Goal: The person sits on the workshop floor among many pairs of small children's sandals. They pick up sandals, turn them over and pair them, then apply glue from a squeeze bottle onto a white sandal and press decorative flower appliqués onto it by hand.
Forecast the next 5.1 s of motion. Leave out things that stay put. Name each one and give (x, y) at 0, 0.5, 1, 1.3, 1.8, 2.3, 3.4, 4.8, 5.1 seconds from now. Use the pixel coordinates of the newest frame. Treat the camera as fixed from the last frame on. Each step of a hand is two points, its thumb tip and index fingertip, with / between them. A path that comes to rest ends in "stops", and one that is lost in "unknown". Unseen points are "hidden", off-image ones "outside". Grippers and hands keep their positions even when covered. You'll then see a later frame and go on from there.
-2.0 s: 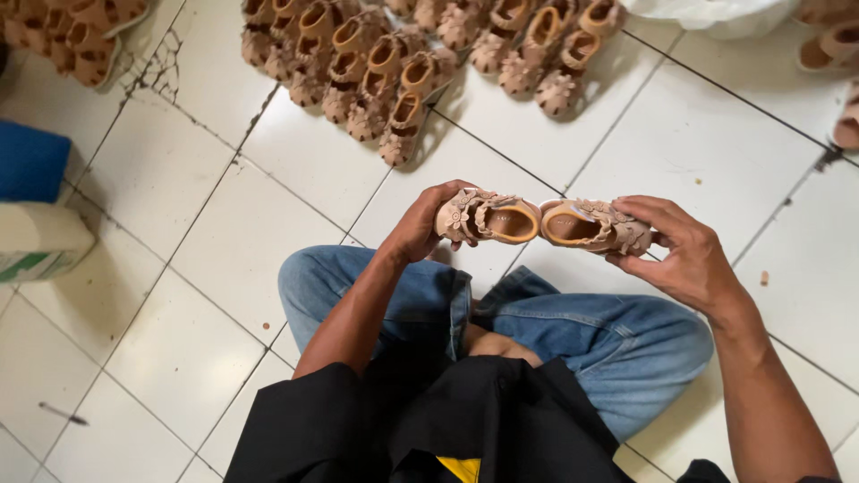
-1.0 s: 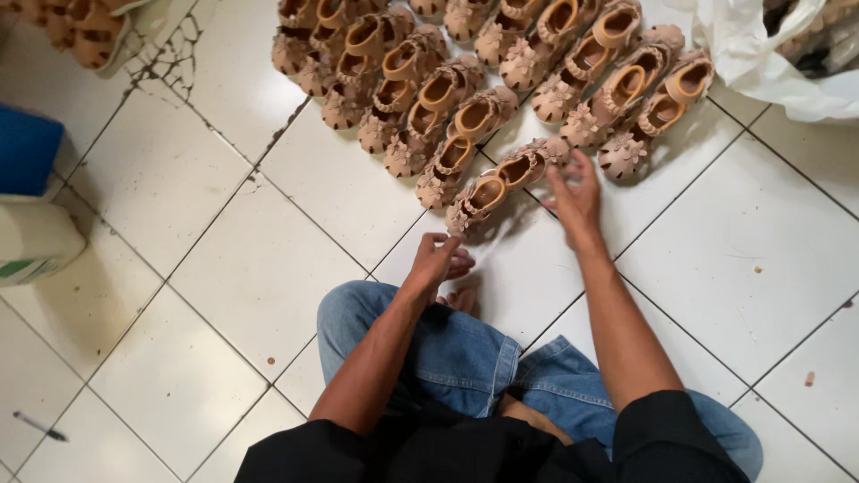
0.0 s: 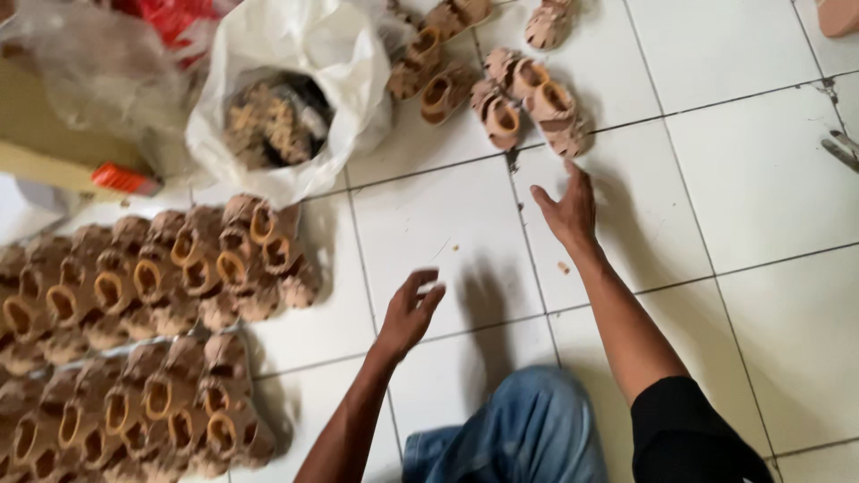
pink child's sandal: (495, 113) (475, 126) (497, 281) (483, 298) (357, 391) (284, 415) (177, 417) stops
pink child's sandal: (557, 118) (559, 149) (566, 277) (558, 297) (375, 360) (269, 355) (202, 365) stops
left hand: (441, 289)/(435, 273) (487, 174)/(503, 148) (473, 313)/(490, 263) (465, 325)/(467, 281) (367, 413)/(345, 383) (349, 438)/(326, 427) (362, 419)/(342, 389) (305, 174)/(261, 148) (302, 179)/(295, 169)
right hand: (528, 190)/(561, 157) (555, 189)/(576, 160) (565, 314)/(584, 267) (572, 320)/(574, 276) (422, 337)/(380, 326) (318, 343)/(327, 308) (371, 364)/(368, 332) (450, 175)/(440, 109) (339, 139)/(340, 93)

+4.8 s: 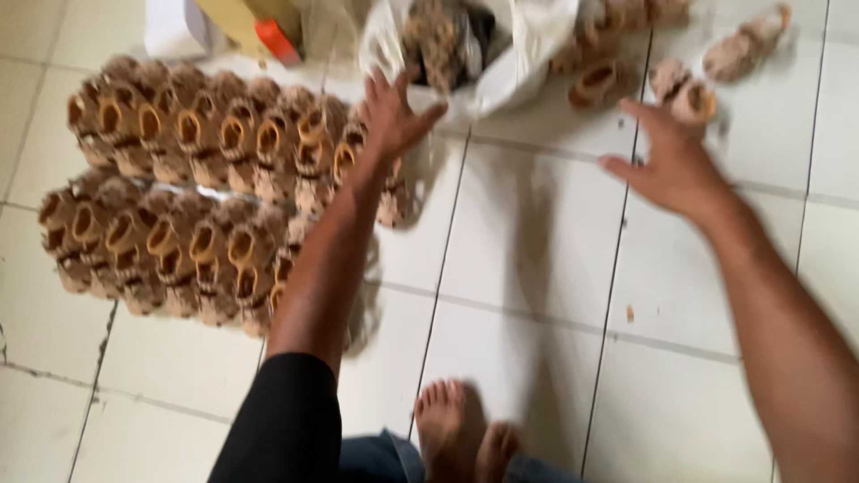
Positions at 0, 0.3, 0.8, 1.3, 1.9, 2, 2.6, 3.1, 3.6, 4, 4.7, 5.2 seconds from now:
pink child's sandal: (580, 47) (580, 47) (580, 47) (580, 47) (580, 47) (580, 47) (580, 47) (580, 47) (580, 47) (571, 79) (567, 118) (524, 172)
pink child's sandal: (604, 82) (604, 82) (604, 82) (604, 82) (604, 82) (604, 82) (604, 82) (604, 82) (591, 105) (583, 151) (613, 86) (547, 147)
white plastic bag of appliqués: (467, 51) (461, 44) (472, 52) (509, 46) outside outside outside outside outside outside hidden hidden
left hand: (445, 107)/(413, 67) (449, 110)/(438, 99) outside outside outside outside (404, 22)/outside (391, 224)/(363, 221) (549, 131)/(539, 82) (541, 141)/(517, 114) (539, 176)/(526, 145) (501, 213)/(489, 185)
right hand: (596, 163)/(617, 95) (488, 88)/(509, 43) (527, 125)/(614, 8) outside outside outside outside outside (605, 151)/(594, 91) (610, 172)/(583, 138) (638, 113)/(614, 72) (570, 159)/(540, 131)

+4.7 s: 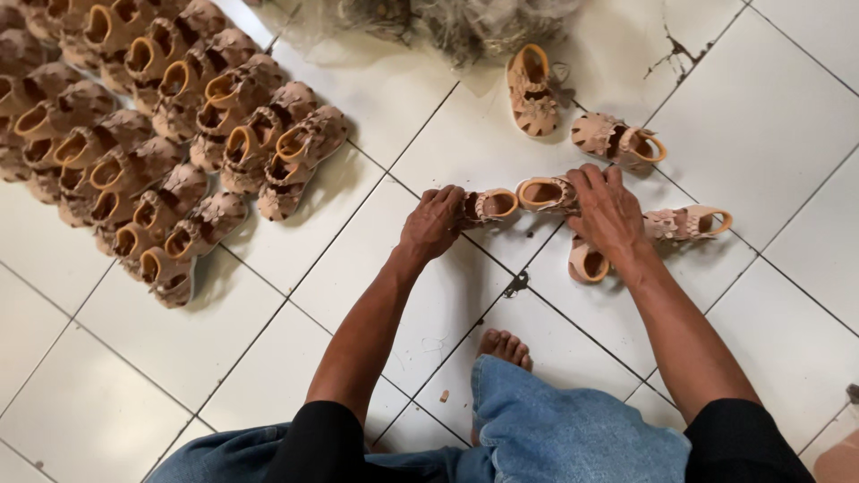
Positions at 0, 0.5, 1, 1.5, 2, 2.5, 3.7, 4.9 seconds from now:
pink child's sandal: (483, 207) (421, 235) (212, 308) (209, 297) (204, 301) stops
pink child's sandal: (550, 196) (460, 220) (259, 256) (250, 244) (233, 250) stops
pink child's sandal: (588, 258) (588, 258) (588, 258) (588, 258) (588, 258) (595, 244) (458, 235) (311, 205)
pink child's sandal: (686, 224) (686, 224) (686, 224) (686, 224) (686, 224) (680, 233) (524, 234) (350, 156)
left hand: (459, 231)/(461, 197) (408, 247)/(409, 216) (257, 320)/(202, 299) (252, 313)/(245, 313) (300, 303)/(294, 296) (547, 280)/(584, 260) (437, 255)/(434, 218) (350, 258)/(340, 249)
right hand: (573, 226)/(571, 177) (489, 234)/(473, 195) (305, 253)/(258, 227) (291, 249)/(258, 225) (345, 275)/(331, 241) (659, 262)/(701, 237) (551, 262)/(538, 217) (434, 134)/(442, 94)

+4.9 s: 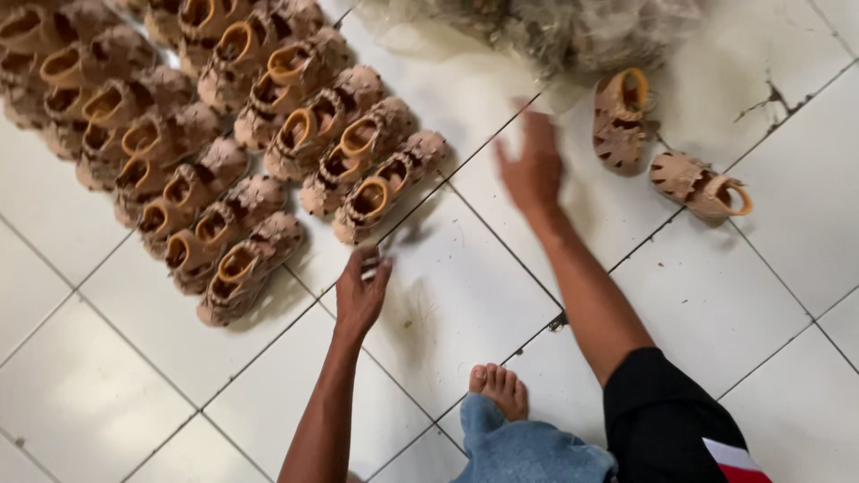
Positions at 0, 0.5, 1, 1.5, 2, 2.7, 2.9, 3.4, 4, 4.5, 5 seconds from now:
pink child's sandal: (621, 119) (593, 156) (489, 221) (454, 248) (379, 279) (284, 293) (283, 287) (284, 268) hidden hidden hidden
pink child's sandal: (699, 185) (699, 185) (634, 205) (541, 230) (421, 253) (321, 254) (315, 246) (315, 225) hidden hidden hidden
left hand: (386, 262)/(374, 250) (482, 276)/(468, 249) (496, 258)/(466, 213) (441, 280)/(434, 243) (367, 305)/(350, 271) (300, 317)/(292, 313) (297, 295)/(301, 288) (308, 301)/(290, 281) outside outside outside
right hand: (499, 144)/(518, 103) (586, 165)/(595, 158) (629, 226)/(647, 215) (564, 265)/(561, 218) (452, 266)/(418, 237) (357, 252)/(316, 232) (340, 237)/(311, 226) (334, 234)/(312, 219) (153, 296)/(130, 276) outside outside

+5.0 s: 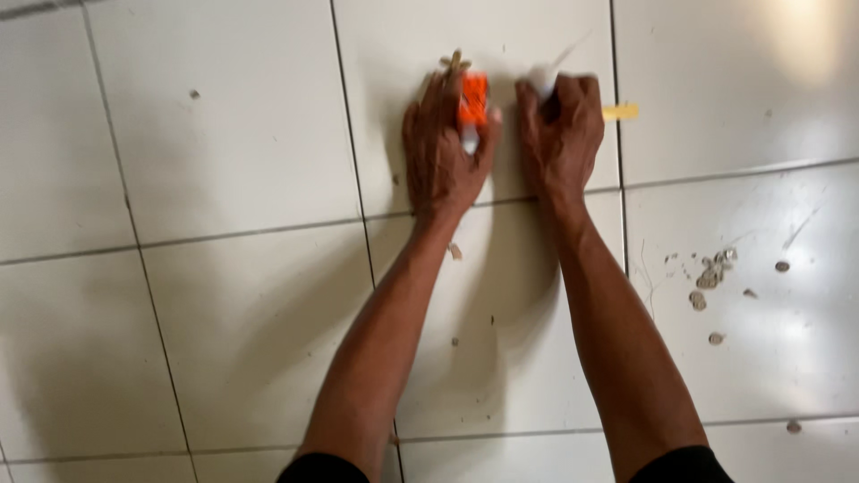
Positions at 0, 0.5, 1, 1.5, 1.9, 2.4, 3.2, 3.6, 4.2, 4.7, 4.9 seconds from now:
small orange box: (472, 103) (493, 311) hidden hidden hidden hidden hidden hidden hidden hidden hidden
white glue squeeze bottle: (545, 83) (636, 363) hidden hidden hidden hidden hidden hidden hidden hidden hidden
left hand: (504, 107)/(452, 45) (515, 291)/(497, 236) unknown
right hand: (515, 64)/(547, 67) (606, 356)/(615, 341) unknown

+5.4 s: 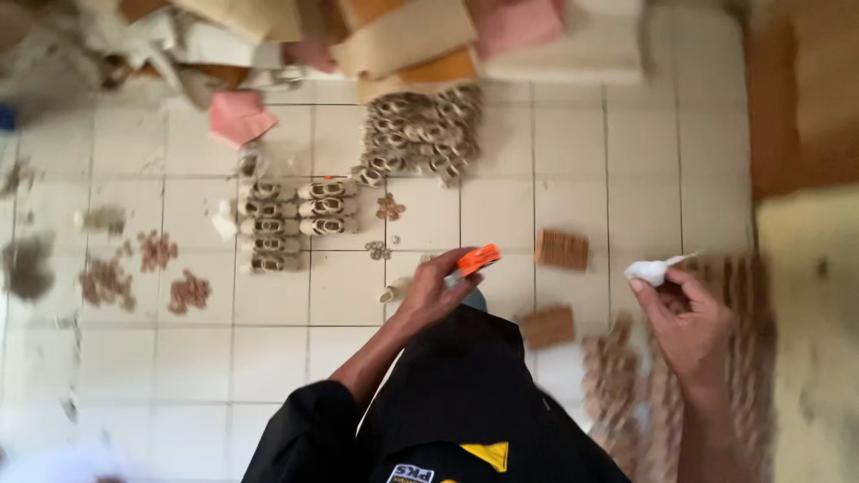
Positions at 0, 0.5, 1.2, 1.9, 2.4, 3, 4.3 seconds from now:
small orange box: (478, 259) (388, 32) (556, 210) (532, 266) (415, 263) (357, 241) (386, 242)
white glue squeeze bottle: (650, 271) outside (420, 6) (427, 171) (395, 215) (386, 200) (382, 216)
left hand: (477, 278)/(474, 250) (407, 116)/(384, 105) (531, 239)/(523, 256) (525, 254)/(516, 271) (432, 253)/(422, 259) (362, 234)/(351, 238) (556, 271)/(547, 275)
right hand: (638, 282)/(655, 267) (588, 7)/outside (436, 11)/outside (434, 176)/(419, 172) (400, 218)/(391, 216) (392, 203)/(384, 201) (389, 215)/(381, 212)

